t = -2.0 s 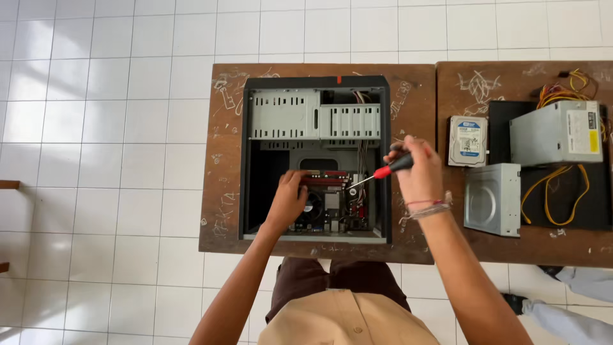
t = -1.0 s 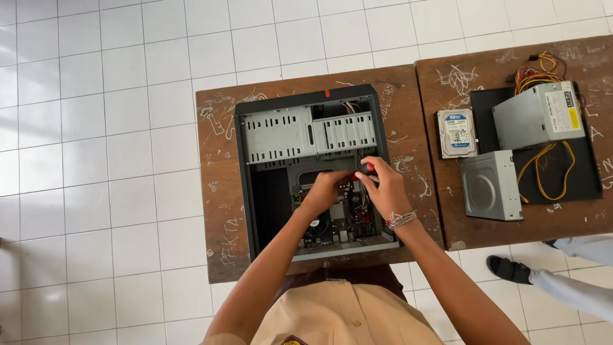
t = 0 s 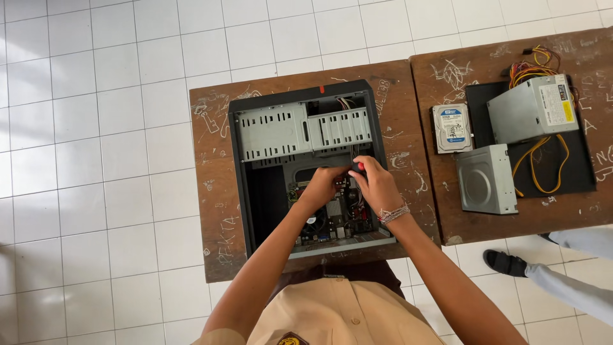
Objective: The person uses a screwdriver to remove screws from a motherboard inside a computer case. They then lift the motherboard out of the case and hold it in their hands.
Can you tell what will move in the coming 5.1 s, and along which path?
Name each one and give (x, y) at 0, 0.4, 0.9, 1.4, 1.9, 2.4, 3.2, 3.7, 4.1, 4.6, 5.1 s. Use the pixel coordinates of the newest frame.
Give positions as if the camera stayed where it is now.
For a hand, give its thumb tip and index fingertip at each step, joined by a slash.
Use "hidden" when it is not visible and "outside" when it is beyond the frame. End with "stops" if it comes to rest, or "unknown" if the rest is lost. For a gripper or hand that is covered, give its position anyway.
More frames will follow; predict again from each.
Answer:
red and black screwdriver: (353, 170) (354, 170) (354, 170) (355, 171) (360, 170) (359, 170) (347, 194) (368, 202) (366, 210) (399, 211) (544, 214)
small metal screw: hidden hidden hidden hidden hidden hidden (321, 190) (343, 194) (341, 201) (370, 198) (515, 184)
left hand: (336, 179)/(353, 164) (335, 178)/(354, 161) (335, 178)/(353, 162) (336, 178)/(353, 164) (334, 182)/(336, 169) (326, 178)/(330, 172) (319, 193)/(319, 185) (339, 195)/(344, 191) (340, 202)/(345, 204) (367, 198)/(375, 202) (508, 185)/(502, 179)
right hand: (352, 171)/(355, 161) (352, 171)/(356, 161) (351, 172)/(356, 161) (354, 173)/(358, 164) (365, 169)/(372, 159) (374, 165)/(384, 156) (327, 193)/(326, 185) (349, 201)/(345, 194) (348, 207)/(345, 200) (376, 204)/(376, 197) (529, 189)/(521, 187)

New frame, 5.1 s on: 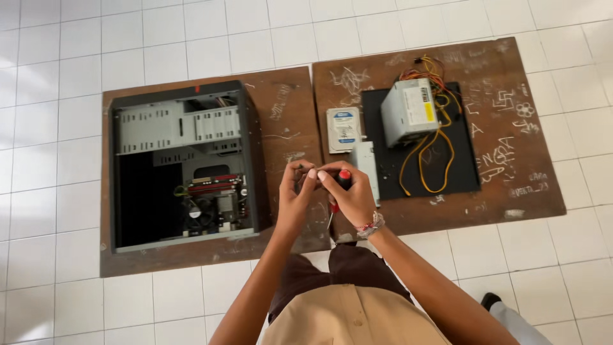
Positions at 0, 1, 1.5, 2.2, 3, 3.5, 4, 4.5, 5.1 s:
red and black screwdriver: (338, 198) (435, 186) (449, 165) (400, 177) (457, 181) (335, 193) (247, 197) (195, 199) (136, 203)
small metal screw: (316, 171) (411, 161) (427, 158) hidden hidden hidden hidden hidden hidden
left hand: (311, 171)/(311, 167) (407, 162)/(408, 159) (415, 165)/(420, 155) (381, 176)/(387, 168) (424, 179)/(425, 168) (344, 204)/(337, 189) (254, 206)/(252, 191) (197, 202)/(198, 189) (149, 207)/(149, 194)
right hand: (322, 174)/(320, 173) (418, 163)/(414, 163) (431, 159)/(428, 156) (397, 181)/(397, 178) (447, 152)/(443, 147) (332, 170)/(331, 158) (235, 187)/(238, 181) (202, 200)/(204, 187) (125, 217)/(135, 200)

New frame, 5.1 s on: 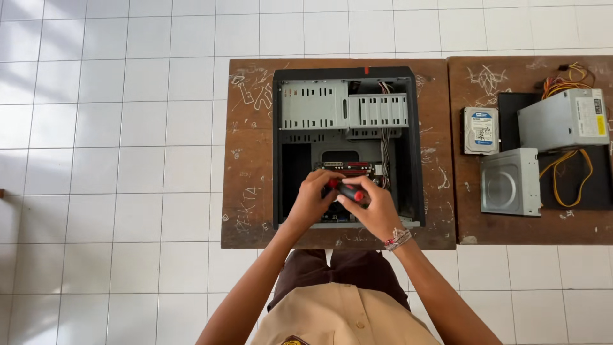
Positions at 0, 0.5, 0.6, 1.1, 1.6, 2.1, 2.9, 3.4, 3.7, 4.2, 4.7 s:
red and black screwdriver: (336, 185) (334, 165) (319, 164) (320, 174) (326, 175) (334, 180) (305, 176) (306, 174) (309, 172) stops
left hand: (338, 190)/(344, 177) (336, 172)/(337, 167) (327, 164)/(328, 160) (323, 174)/(324, 173) (331, 175)/(331, 174) (338, 184)/(335, 184) (310, 185)/(308, 184) (320, 182)/(308, 182) (330, 183)/(314, 181) (337, 192)/(315, 181) (336, 193)/(314, 181)
right hand: (339, 198)/(342, 182) (361, 182)/(359, 165) (375, 169)/(372, 158) (412, 157)/(406, 150) (370, 207)/(369, 199) (368, 206)/(368, 204) (365, 208)/(368, 210) stops

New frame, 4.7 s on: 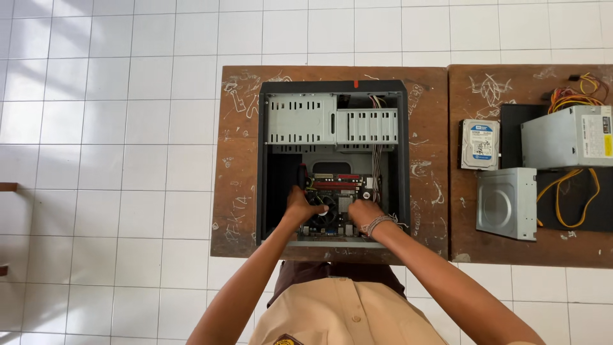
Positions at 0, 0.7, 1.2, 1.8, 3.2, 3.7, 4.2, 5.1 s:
red and black screwdriver: (302, 184) (302, 182) (302, 183) (305, 184) (306, 184) (309, 185) (328, 183) (314, 192)
bundle of thin multicolored case wires: (376, 168) (376, 168) (376, 168) (376, 168) (381, 165) (361, 167) (360, 166) (376, 167)
left hand: (325, 208)/(304, 193) (324, 206)/(303, 193) (324, 206)/(304, 192) (329, 207)/(307, 192) (315, 200)/(306, 191) (315, 199)/(308, 194) (333, 190)/(331, 189) (320, 198)/(319, 199)
right hand: (357, 219)/(363, 223) (356, 219)/(358, 220) (358, 223)/(360, 224) (364, 222)/(362, 223) (366, 192)/(392, 177) (357, 198)/(361, 191) (353, 211)/(362, 193) (376, 186)/(377, 190)

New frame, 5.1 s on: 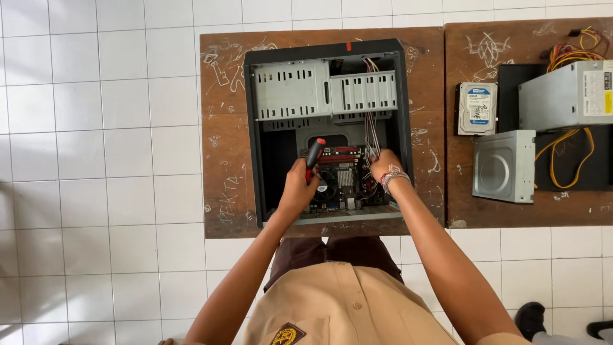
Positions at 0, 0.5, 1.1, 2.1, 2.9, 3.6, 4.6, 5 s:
red and black screwdriver: (309, 169) (307, 168) (301, 166) stops
left hand: (316, 175)/(314, 175) (311, 173)/(309, 172) (305, 173)/(302, 170) (305, 174)/(301, 171) stops
right hand: (372, 159)/(373, 163) (372, 160)/(368, 149) (396, 142)/(380, 138) (382, 172)/(388, 140) (377, 165)/(377, 170) (370, 171)/(370, 175) stops

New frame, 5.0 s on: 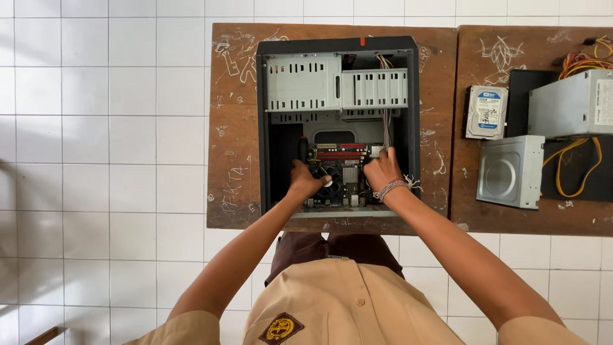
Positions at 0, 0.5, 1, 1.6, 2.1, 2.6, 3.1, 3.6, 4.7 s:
right hand: (374, 172)/(374, 175) (377, 168)/(375, 167) (372, 171)/(373, 175) (372, 172)/(371, 173) (380, 146)/(375, 145) (385, 174)/(383, 176) (392, 168)/(390, 174) (388, 172)/(386, 175) (381, 174)/(380, 177)

